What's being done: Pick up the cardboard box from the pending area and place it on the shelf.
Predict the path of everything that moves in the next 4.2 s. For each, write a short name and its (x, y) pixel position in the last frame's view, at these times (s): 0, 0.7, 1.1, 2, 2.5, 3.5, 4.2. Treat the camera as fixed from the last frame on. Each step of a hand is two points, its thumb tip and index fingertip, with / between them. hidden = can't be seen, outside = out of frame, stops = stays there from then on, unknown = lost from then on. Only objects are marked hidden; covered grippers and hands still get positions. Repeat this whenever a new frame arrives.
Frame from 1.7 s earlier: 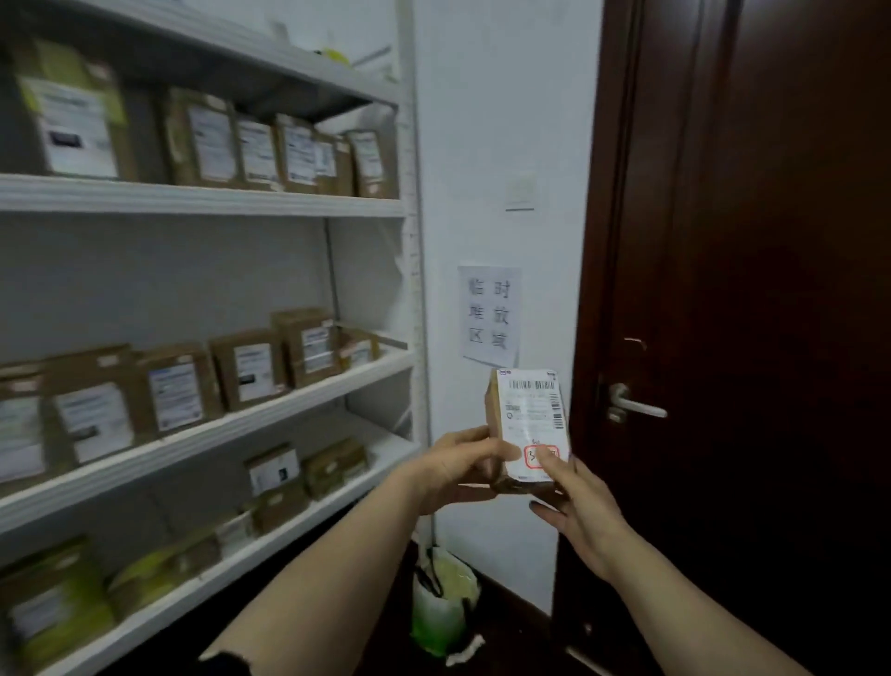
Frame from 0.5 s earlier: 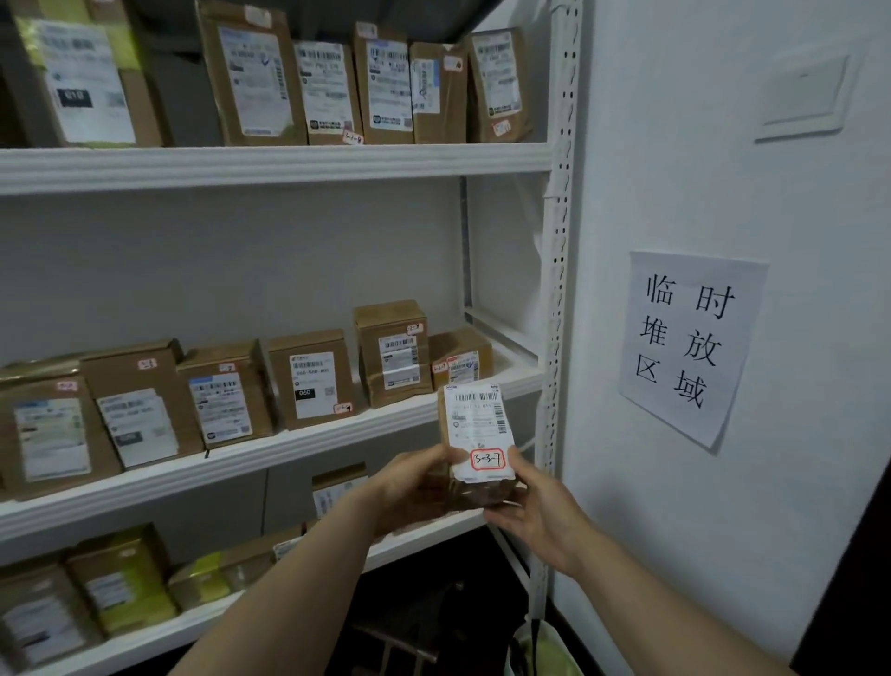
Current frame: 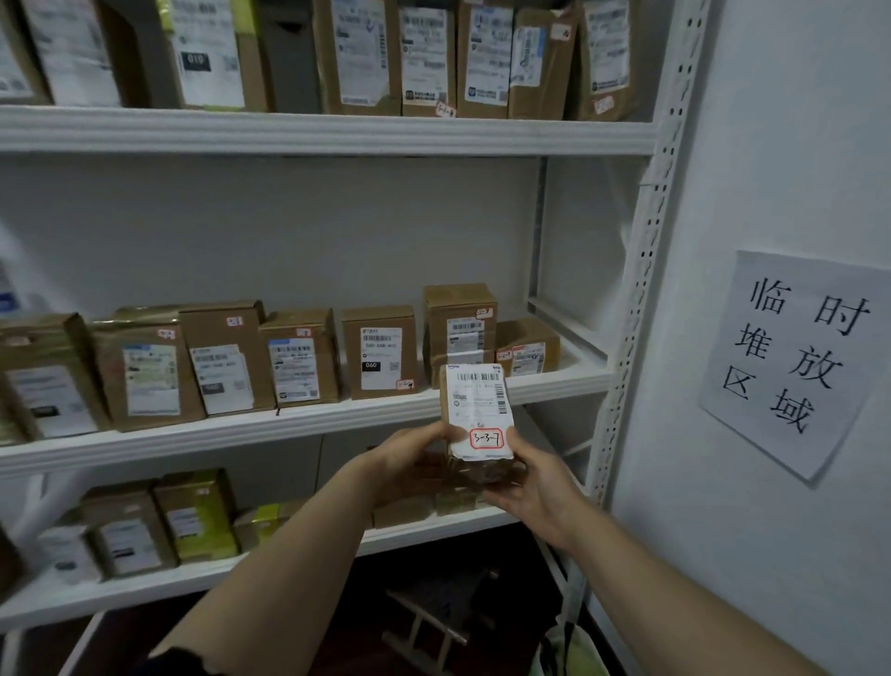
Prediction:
small cardboard box with white label (3-3-7): (476, 420) (465, 602) (492, 602) (466, 546) (459, 521) (454, 478) (461, 471)
low tape-wrapped cardboard box: (459, 498) (459, 498) (459, 498) (459, 498) (474, 477) (514, 474) (525, 463)
left hand: (464, 438)/(467, 444) (428, 636)/(431, 567) (480, 622)/(476, 572) (469, 556)/(459, 499) (455, 542)/(449, 491) (450, 495)/(443, 447) (457, 490)/(456, 444)
right hand: (502, 433)/(480, 443) (485, 589)/(481, 530) (513, 591)/(510, 544) (486, 496)/(473, 474) (475, 484)/(453, 457) (517, 481)/(495, 454) (531, 490)/(511, 445)

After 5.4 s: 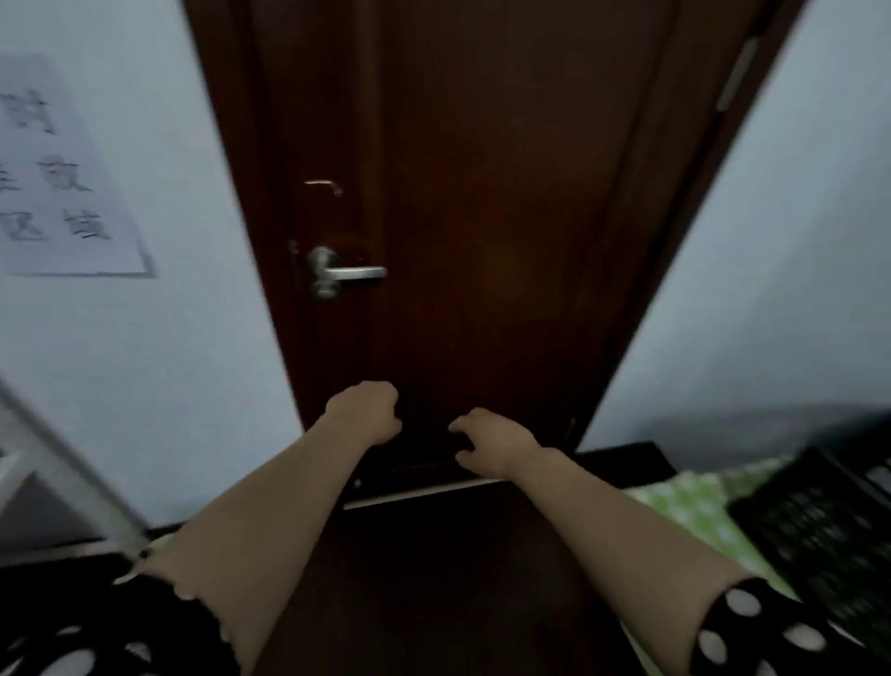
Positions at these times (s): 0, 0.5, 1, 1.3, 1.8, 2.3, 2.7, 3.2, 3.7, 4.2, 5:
left hand: (397, 420)/(390, 416) outside outside outside outside outside outside outside outside unknown
right hand: (456, 452)/(446, 420) outside outside outside outside outside outside outside outside/(603, 620) unknown

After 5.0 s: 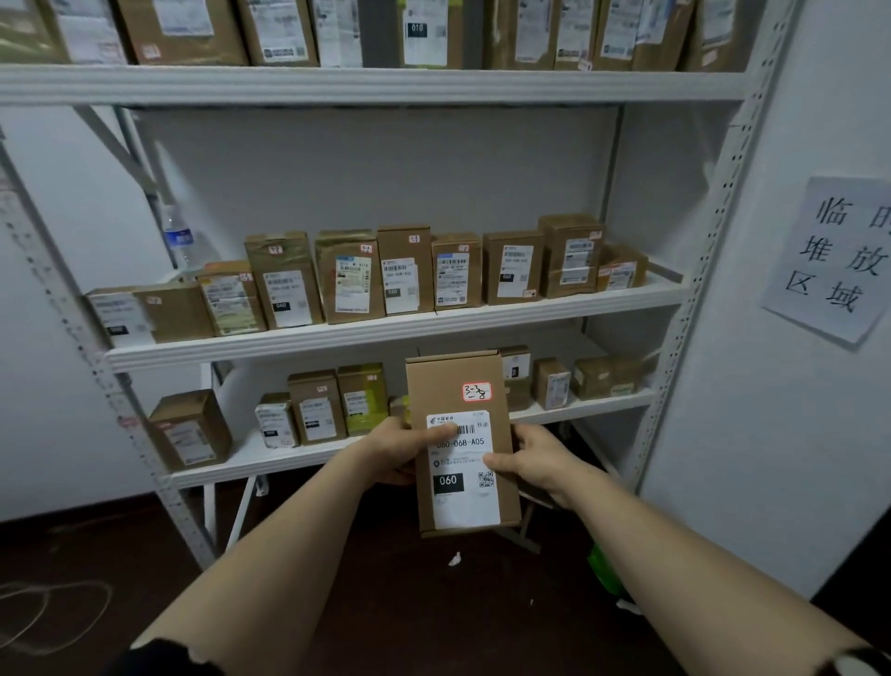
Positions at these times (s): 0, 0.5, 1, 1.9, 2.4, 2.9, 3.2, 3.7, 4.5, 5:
low tape-wrapped cardboard box: (607, 376) (607, 376) (607, 376) (607, 376) (607, 376) (607, 376) (607, 376) (612, 371) (626, 356) (626, 356)
flat cardboard box with 060 label (3-3-8): (462, 443) (455, 473) (455, 499) (559, 553) (622, 490) (631, 422) (610, 414) (607, 406) (607, 381) (592, 379)
left hand: (461, 429)/(439, 437) (452, 470)/(431, 475) (451, 511)/(431, 502) (567, 568)/(545, 542) (630, 481)/(619, 443) (621, 410)/(607, 377) (626, 393)/(614, 382) (608, 389)/(603, 380) (572, 372)/(560, 349) (548, 377)/(544, 355)
right hand: (483, 467)/(487, 439) (481, 497)/(480, 475) (480, 502)/(481, 496) (599, 536)/(608, 505) (658, 485)/(654, 450) (649, 410)/(639, 388) (636, 388)/(618, 379) (633, 376)/(603, 363) (622, 366)/(606, 357) (606, 365)/(594, 353)

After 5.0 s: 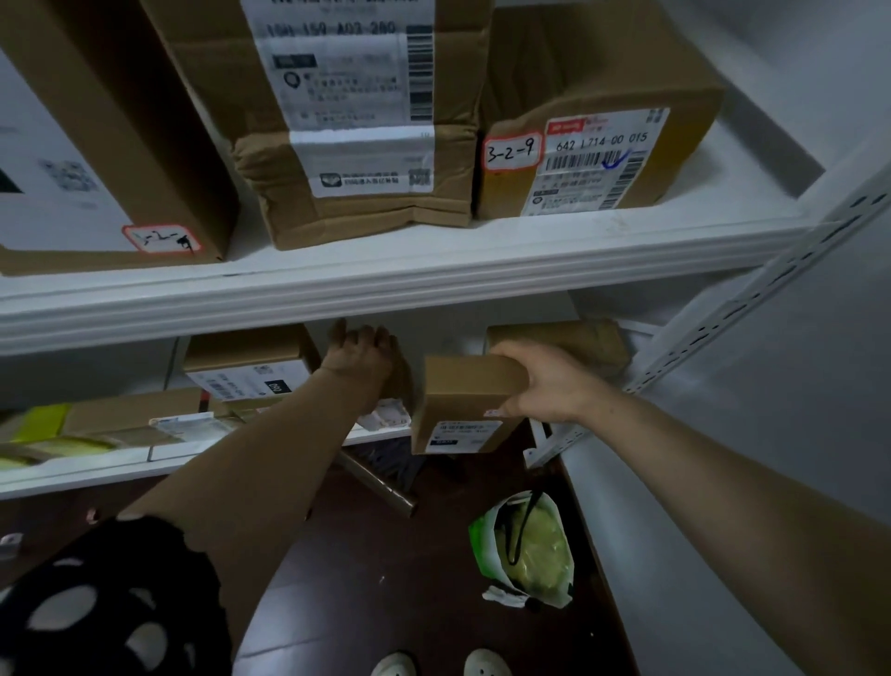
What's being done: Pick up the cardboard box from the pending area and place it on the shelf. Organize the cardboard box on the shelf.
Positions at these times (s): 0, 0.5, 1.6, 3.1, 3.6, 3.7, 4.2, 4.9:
small cardboard box with white label (3-3-7): (386, 389) (369, 391) (360, 387) hidden hidden hidden hidden hidden
flat cardboard box with 060 label (3-3-8): (469, 404) (438, 374) (433, 377) hidden hidden hidden hidden hidden
left hand: (365, 393)/(379, 325) (354, 394)/(364, 325) (344, 454)/(356, 353) unknown
right hand: (490, 412)/(477, 361) (455, 375)/(447, 321) (478, 425)/(444, 340) unknown

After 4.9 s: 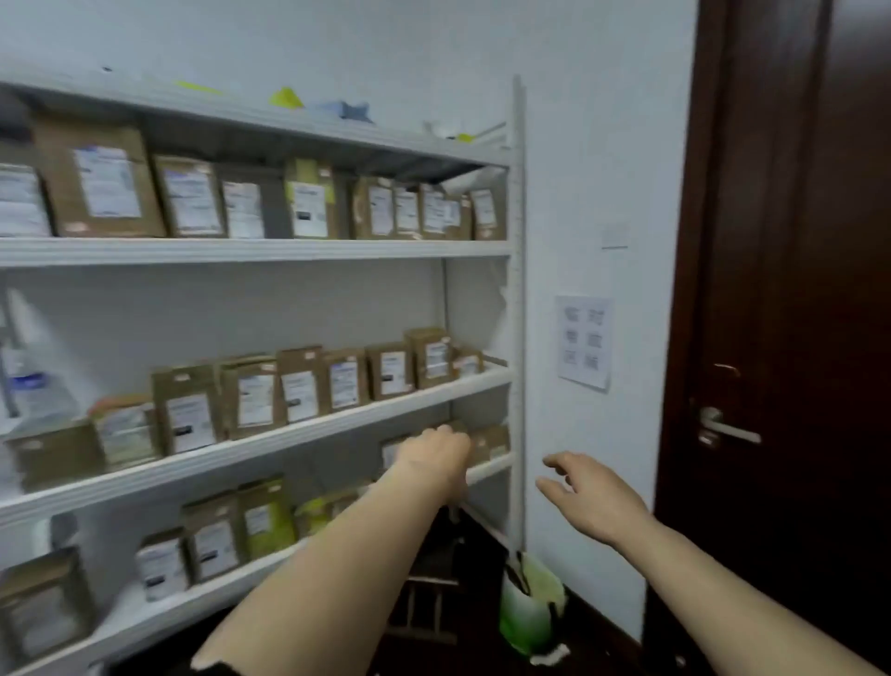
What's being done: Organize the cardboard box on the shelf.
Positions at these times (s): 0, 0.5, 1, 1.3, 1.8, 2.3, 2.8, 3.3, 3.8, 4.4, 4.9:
left hand: (458, 470)/(459, 446) (137, 347)/(143, 327) (49, 273)/(50, 255) (1, 236)/outside outside (26, 218)/(11, 146) (29, 206)/(1, 151) (171, 167)/(174, 133) (206, 195)/(200, 152) (209, 187)/(193, 155) (213, 189)/(201, 148)
right hand: (536, 474)/(542, 456) (210, 351)/(218, 338) (169, 269)/(173, 250) (128, 231)/(131, 208) (132, 212)/(153, 199) (129, 216)/(149, 207) (142, 218)/(145, 203) (211, 209)/(222, 186) (236, 222)/(254, 213) (224, 228)/(239, 216) (234, 228)/(245, 217)

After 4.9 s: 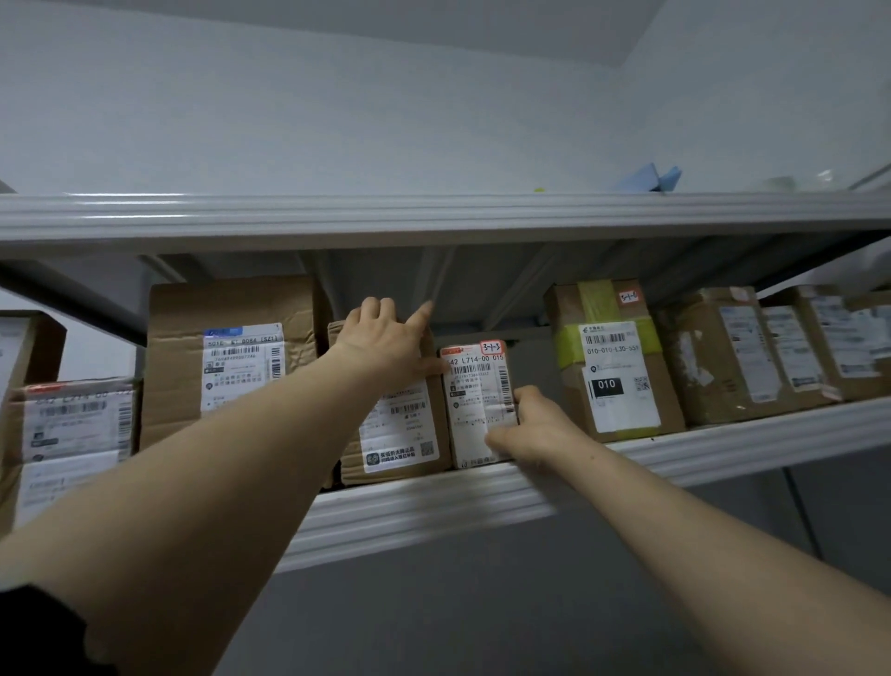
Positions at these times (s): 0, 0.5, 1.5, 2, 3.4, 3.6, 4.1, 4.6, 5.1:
cardboard box with yellow tape and 010 label (3-1-6): (613, 361) (613, 361) (613, 361) (604, 363) (548, 366) (547, 368) (562, 336) stops
left hand: (451, 363)/(430, 293) (463, 346)/(428, 275) (587, 300)/(577, 260) (582, 296)/(565, 261) (490, 366)/(487, 359) (491, 368)/(485, 356) (501, 315)/(493, 264) (724, 280)/(688, 252) (723, 308)/(704, 273)
right hand: (491, 438)/(505, 410) (489, 418)/(532, 380) (671, 383)/(668, 372) (637, 404)/(639, 390) (568, 410)/(577, 410) (565, 412)/(572, 411) (576, 399)/(584, 374) (773, 325)/(764, 307) (772, 359)/(751, 353)

